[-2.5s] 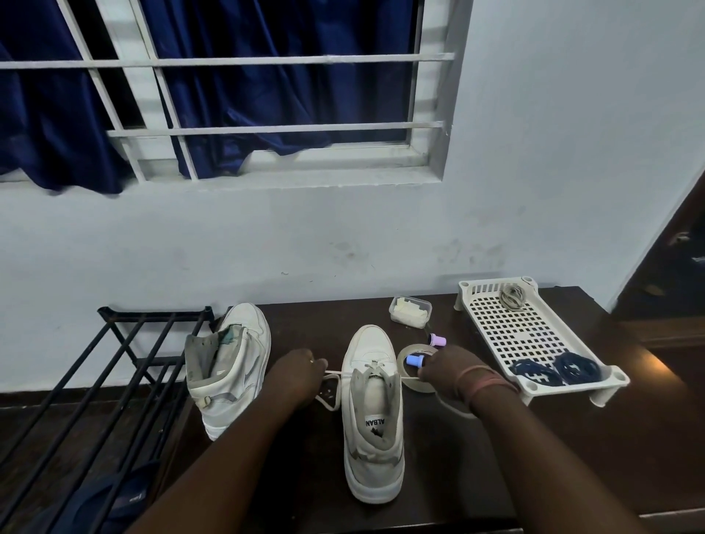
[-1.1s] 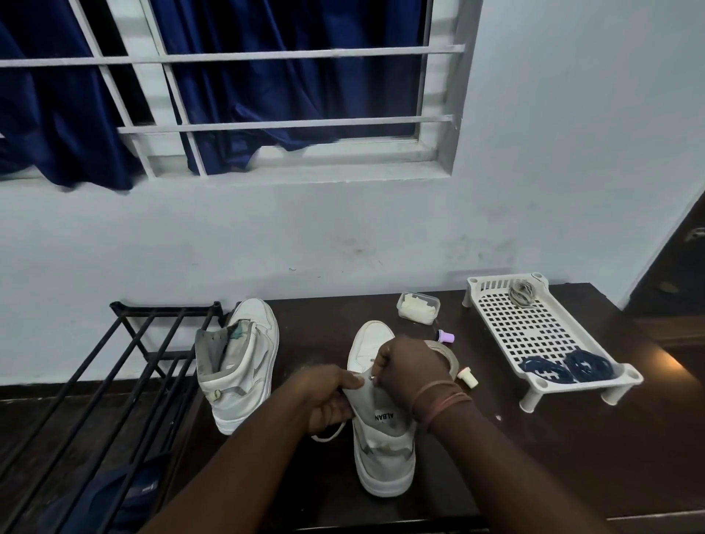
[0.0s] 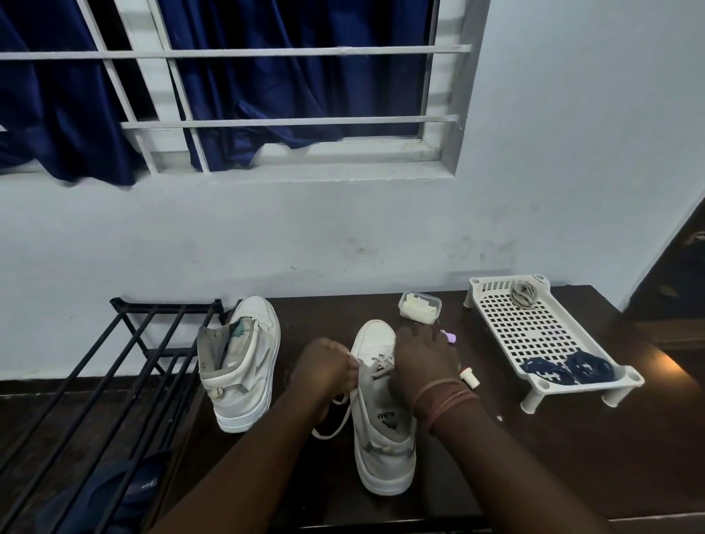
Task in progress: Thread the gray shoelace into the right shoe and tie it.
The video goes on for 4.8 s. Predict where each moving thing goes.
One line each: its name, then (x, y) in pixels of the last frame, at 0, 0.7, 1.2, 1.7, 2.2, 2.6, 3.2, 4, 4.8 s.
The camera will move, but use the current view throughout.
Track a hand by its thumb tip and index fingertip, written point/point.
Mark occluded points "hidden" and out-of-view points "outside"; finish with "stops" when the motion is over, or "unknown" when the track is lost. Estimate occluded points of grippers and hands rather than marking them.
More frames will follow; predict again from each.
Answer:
gray shoelace: (363, 366) (344, 343) (352, 347) (355, 395) (350, 369) (348, 317) (364, 346) (379, 352) (399, 371)
left hand: (342, 359)/(353, 358) (314, 295)/(318, 303) (334, 311)/(333, 339) (360, 381)/(353, 396) (337, 344)/(339, 341) (331, 288)/(347, 274) (369, 326)/(374, 306) (366, 327)/(374, 329) (396, 359)/(395, 363)
right hand: (399, 367)/(402, 346) (406, 368)/(410, 372) (405, 358)/(415, 355) (404, 367)/(417, 358) (388, 358)/(396, 357) (334, 320)/(345, 354) (379, 327)/(373, 339) (392, 339)/(409, 346) (412, 380)/(408, 375)

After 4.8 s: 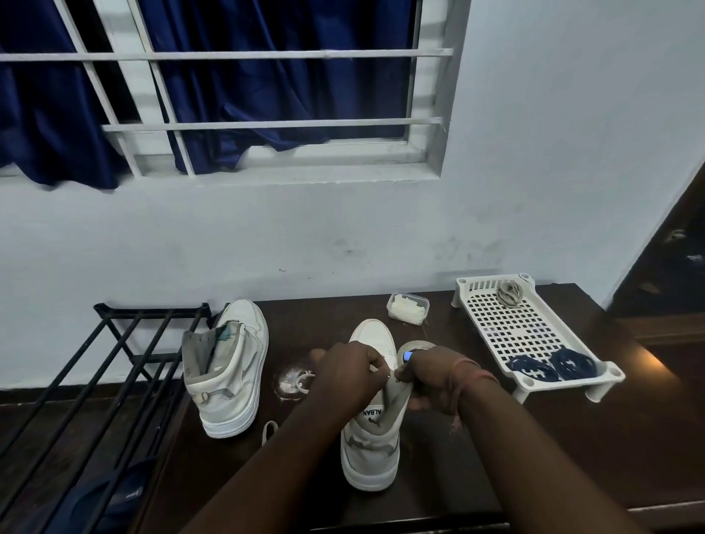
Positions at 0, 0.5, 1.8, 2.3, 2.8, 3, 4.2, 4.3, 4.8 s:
white sneaker with black insole lettering: (372, 416) (373, 418) (362, 408) (359, 409) (358, 407) (358, 407) (359, 412) stops
gray shoelace: (386, 372) (387, 372) (360, 362) (363, 363) (357, 366) (357, 367) (348, 374) (347, 374) (320, 430)
left hand: (383, 360)/(383, 364) (375, 370)/(377, 361) (341, 365)/(335, 383) (344, 358)/(341, 380) (332, 367)/(327, 381) (323, 370)/(318, 382) (333, 381)/(339, 384) (335, 378)/(339, 383) (344, 371)/(345, 377)
right hand: (399, 380)/(395, 376) (399, 384)/(385, 387) (377, 353)/(395, 382) (385, 368)/(390, 372) (392, 362)/(403, 377) (400, 365)/(409, 375) (364, 368)/(355, 370) (361, 367)/(353, 377) (360, 369)/(356, 381)

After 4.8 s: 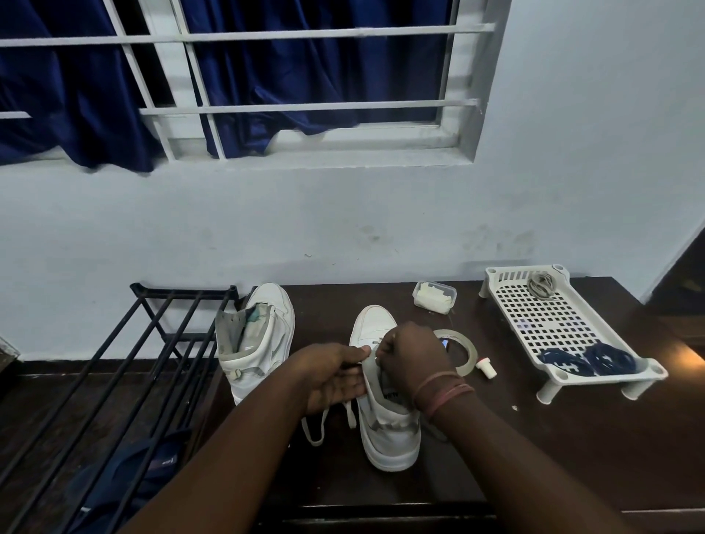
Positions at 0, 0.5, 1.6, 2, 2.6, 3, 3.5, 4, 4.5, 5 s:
gray shoelace: (348, 412) (348, 410) (358, 333) (357, 356) (356, 388) (349, 348) (344, 329) (374, 330) (381, 322) (394, 348)
left hand: (373, 356)/(373, 361) (361, 349)/(372, 360) (342, 304)/(354, 314) unknown
right hand: (388, 354)/(384, 365) (389, 357)/(378, 368) (404, 363)/(416, 354) (401, 365)/(410, 354) (406, 364)/(417, 351) (387, 302)/(400, 322) (391, 295)/(391, 309) (404, 322)/(392, 328) (400, 316)/(396, 329) (397, 359)/(408, 367)

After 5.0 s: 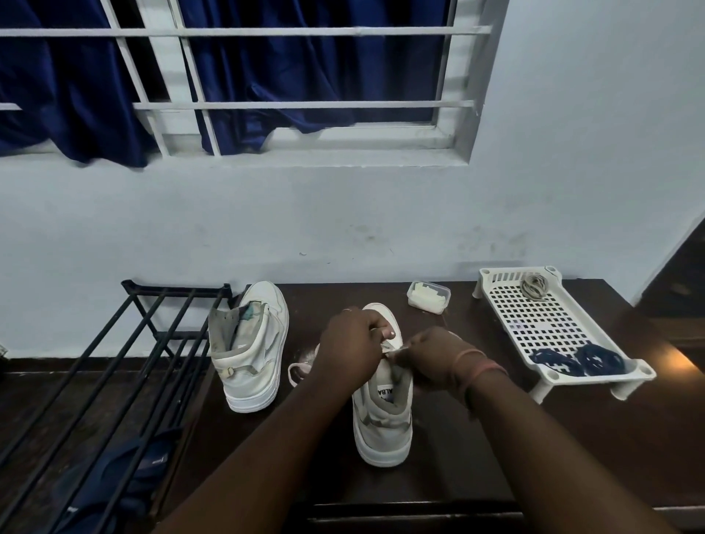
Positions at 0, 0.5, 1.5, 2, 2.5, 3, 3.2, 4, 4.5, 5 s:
gray shoelace: (388, 347) (400, 356) (418, 345) (421, 346) (413, 348) (380, 348) (382, 347) (379, 349) (389, 345) (366, 352)
left hand: (383, 333)/(390, 343) (386, 341)/(387, 345) (390, 356)/(351, 337) (391, 358)/(353, 353) (372, 361)/(362, 371) (356, 334)/(353, 358) (366, 355)/(358, 370) (351, 350)/(346, 362) (365, 350)/(367, 358) (364, 351)/(365, 353)
right hand: (391, 358)/(402, 366) (414, 365)/(403, 366) (484, 285)/(477, 284) (457, 302)/(452, 307) (441, 315)/(452, 327) (410, 366)/(416, 374) (409, 374)/(411, 378) (421, 342)/(432, 355) (411, 327)/(402, 334) (377, 344)/(377, 356)

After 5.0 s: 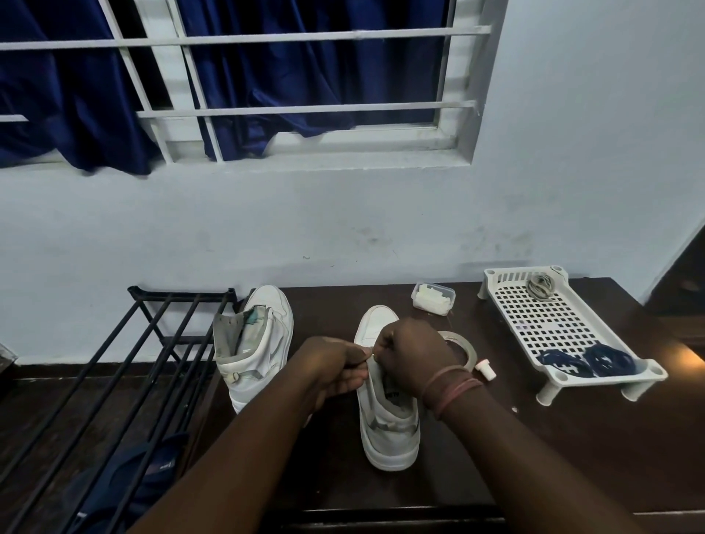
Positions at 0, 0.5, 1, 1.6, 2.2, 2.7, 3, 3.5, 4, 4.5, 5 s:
gray shoelace: (370, 356) (371, 352) (348, 358) (346, 365) (358, 360) (360, 371) (363, 378) (344, 346) (359, 340) (363, 345) (360, 346)
left hand: (368, 354)/(370, 356) (365, 353)/(371, 353) (313, 313)/(318, 312) (336, 310)/(342, 331) (364, 360)/(358, 371) (354, 380)/(326, 369) (360, 364)/(358, 372) (348, 288)/(362, 270) (306, 312)/(307, 304) (337, 320)/(339, 313) (332, 318)/(334, 317)
right hand: (382, 347)/(382, 359) (381, 352)/(376, 349) (403, 358)/(423, 342) (408, 366)/(410, 375) (407, 356)/(401, 346) (394, 361)/(406, 337) (385, 363)/(402, 335) (347, 309)/(345, 331) (419, 327)/(438, 340) (414, 362)/(413, 359) (415, 357)/(419, 367)

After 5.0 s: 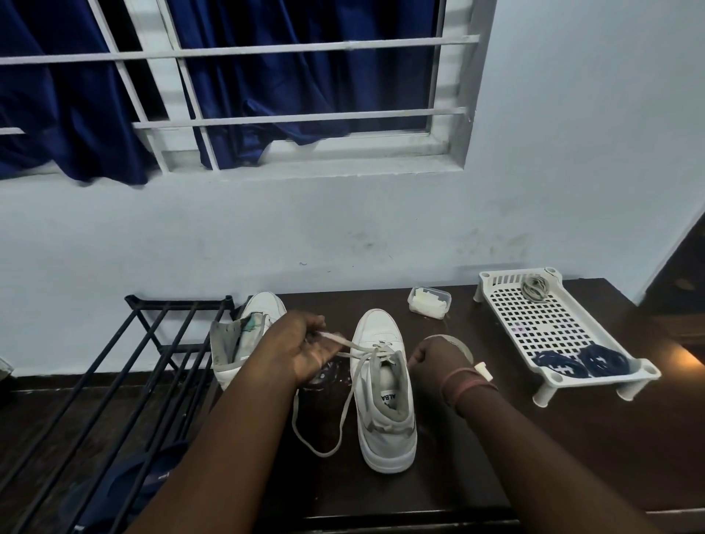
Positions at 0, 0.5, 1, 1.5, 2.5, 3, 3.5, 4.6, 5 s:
white sneaker with black insole lettering: (383, 394) (383, 394) (391, 406) (390, 410) (388, 393) (388, 393) (389, 393) (387, 402) (387, 402)
gray shoelace: (357, 351) (382, 342) (403, 357) (403, 356) (383, 351) (386, 351) (394, 353) (381, 353) (379, 334)
left hand: (328, 324)/(330, 322) (381, 335)/(389, 330) (392, 357)/(385, 363) (395, 346)/(388, 352) (360, 342)/(359, 322) (373, 340)/(374, 324) (376, 343)/(366, 371) (347, 344)/(347, 360) (352, 299)/(376, 296)
right hand: (412, 361)/(416, 371) (392, 334)/(399, 326) (413, 364)/(410, 365) (409, 359)/(406, 361) (442, 379)/(434, 356) (437, 371)/(436, 363) (425, 370)/(429, 374) (419, 354)/(423, 371) (381, 300)/(381, 314)

